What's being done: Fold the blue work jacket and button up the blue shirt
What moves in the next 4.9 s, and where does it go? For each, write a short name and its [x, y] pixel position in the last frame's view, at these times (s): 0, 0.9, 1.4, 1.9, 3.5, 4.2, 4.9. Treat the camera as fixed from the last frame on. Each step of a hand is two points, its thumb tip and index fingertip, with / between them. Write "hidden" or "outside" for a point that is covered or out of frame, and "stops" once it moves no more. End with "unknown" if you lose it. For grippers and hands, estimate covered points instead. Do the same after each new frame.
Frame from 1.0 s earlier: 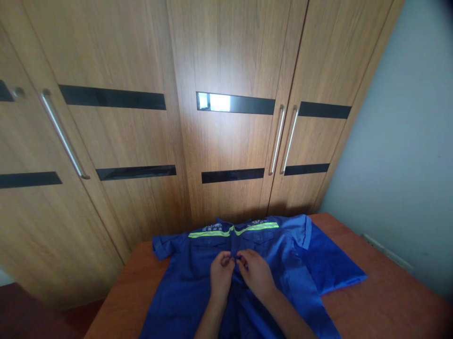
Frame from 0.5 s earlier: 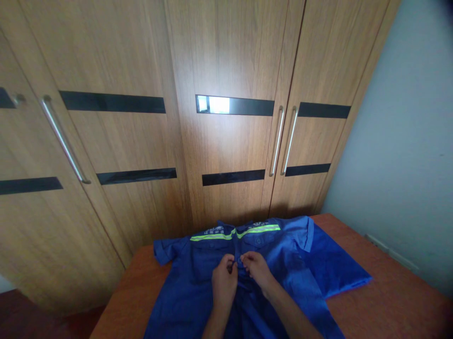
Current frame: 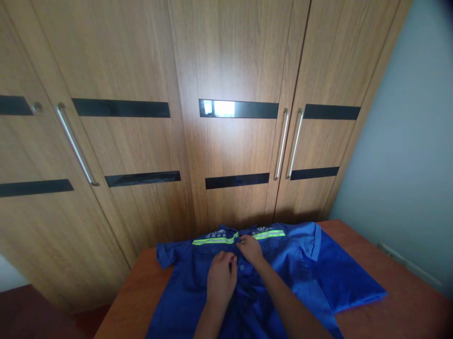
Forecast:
left hand: [233, 259]/[237, 260] [223, 231]/[221, 236] [235, 230]/[236, 230] [237, 231]/[240, 229] [239, 238]/[240, 237] [237, 240]/[237, 237] [237, 261]/[241, 265]
right hand: [238, 244]/[238, 242] [249, 239]/[248, 237] [250, 233]/[245, 231] [241, 239]/[240, 236] [242, 261]/[237, 236] [243, 240]/[239, 240] [252, 238]/[251, 243]

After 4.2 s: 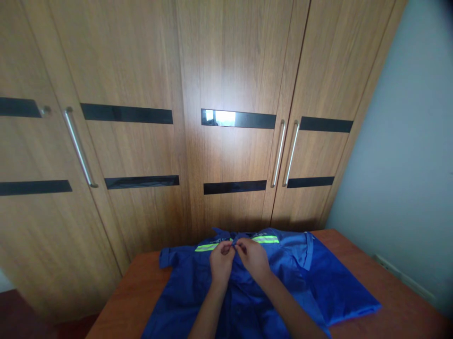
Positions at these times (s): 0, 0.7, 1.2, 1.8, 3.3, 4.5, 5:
blue work shirt with reflective stripes: [237, 292] [238, 295] [233, 292] [237, 283] [236, 304] [232, 311] [231, 304]
left hand: [233, 247]/[233, 244] [232, 269]/[236, 274] [228, 257]/[228, 265] [228, 241]/[225, 236] [203, 258]/[201, 264] [196, 238]/[197, 223] [197, 234]/[200, 224]
right hand: [239, 248]/[235, 248] [248, 246]/[247, 251] unknown

